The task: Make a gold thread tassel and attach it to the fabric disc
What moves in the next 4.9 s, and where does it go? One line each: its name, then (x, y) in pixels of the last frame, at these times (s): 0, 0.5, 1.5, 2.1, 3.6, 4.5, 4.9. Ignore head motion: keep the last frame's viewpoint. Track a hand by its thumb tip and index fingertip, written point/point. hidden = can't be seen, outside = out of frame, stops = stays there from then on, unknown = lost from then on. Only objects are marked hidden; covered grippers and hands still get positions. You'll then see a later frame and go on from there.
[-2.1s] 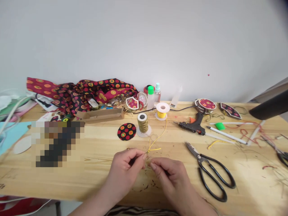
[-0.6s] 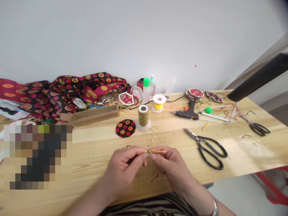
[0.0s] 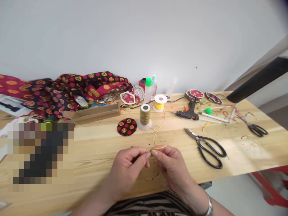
left hand: (149, 154)/(149, 166) (148, 152)/(150, 166) (146, 152)/(149, 159) (146, 154)/(148, 160) (143, 154)/(147, 159) (145, 159)/(147, 164) (143, 155)/(145, 160)
right hand: (152, 151)/(151, 153) (154, 150)/(152, 154) (153, 152)/(151, 158) (149, 158)/(144, 164) (152, 163)/(150, 175) (152, 160)/(155, 172) (152, 168)/(154, 182)

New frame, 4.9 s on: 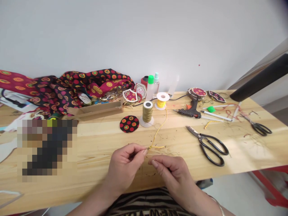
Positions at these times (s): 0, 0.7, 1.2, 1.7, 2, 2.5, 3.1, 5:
gold thread tassel with yellow cord: (148, 148) (151, 159) (147, 149) (146, 147) (152, 157) (148, 148) (142, 141) (127, 143)
left hand: (145, 151)/(147, 156) (150, 161)/(155, 169) (145, 150)/(146, 155) (142, 150)/(145, 155) (150, 159)/(155, 164) (145, 149)/(147, 157) (142, 140)/(142, 142) (133, 136)/(132, 135)
right hand: (155, 163)/(156, 176) (162, 159)/(156, 164) (152, 158)/(153, 170) (154, 166)/(161, 180) (164, 161)/(155, 162) (153, 159)/(146, 164) (158, 158)/(149, 162) unknown

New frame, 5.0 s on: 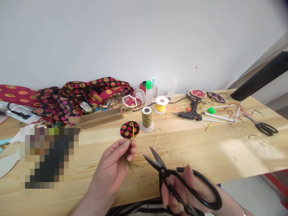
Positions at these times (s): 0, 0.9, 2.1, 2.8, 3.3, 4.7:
gold thread tassel with yellow cord: (127, 151) (138, 157) (140, 143) (136, 136) (137, 128) (143, 132)
large black scissors: hidden (172, 168) (201, 139) stops
spool of gold thread: (147, 118) (147, 118) (147, 118) (141, 108) (138, 105) (138, 105)
left hand: (133, 144)/(131, 143) (140, 152)/(138, 151) (144, 138)/(143, 139) (140, 131)/(140, 133) (139, 124)/(139, 125) (145, 130)/(144, 136)

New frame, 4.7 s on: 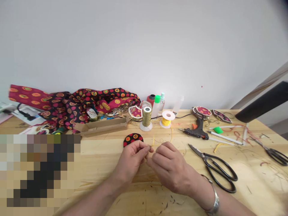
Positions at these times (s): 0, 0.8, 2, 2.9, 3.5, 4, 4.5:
left hand: (152, 146)/(151, 152) (151, 145)/(148, 151) (151, 146)/(146, 148) (151, 146)/(146, 150) (153, 147)/(150, 152) stops
right hand: (154, 163)/(153, 169) (153, 161)/(154, 166) (152, 146)/(154, 150) (167, 142)/(161, 138) (156, 147)/(152, 152) (157, 149)/(154, 152) (159, 149)/(154, 152)

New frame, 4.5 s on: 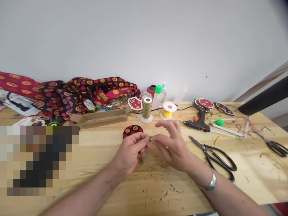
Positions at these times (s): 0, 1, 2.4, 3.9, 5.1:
right hand: (159, 140)/(154, 144) (164, 139)/(155, 143) (161, 139)/(156, 142) (156, 141)/(155, 144) (156, 146)/(151, 150)

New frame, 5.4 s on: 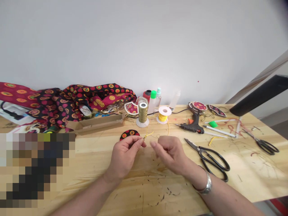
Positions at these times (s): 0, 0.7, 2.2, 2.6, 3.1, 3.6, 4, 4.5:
gold thread tassel with yellow cord: (144, 139) (149, 142) (145, 140) (144, 139) (144, 139) (142, 138) (141, 137) (147, 145)
left hand: (143, 140)/(144, 145) (149, 144)/(148, 152) (146, 142)/(146, 148) (144, 141)/(145, 146) (144, 140)/(144, 147) (143, 139)/(144, 142) (143, 138)/(143, 141) (147, 146)/(147, 148)
right hand: (151, 146)/(161, 160) (149, 141)/(152, 143) (155, 129)/(151, 134) (145, 148)/(144, 151) (144, 151)/(150, 160) (147, 151)/(150, 161) (153, 156)/(149, 160) (153, 148)/(149, 151)

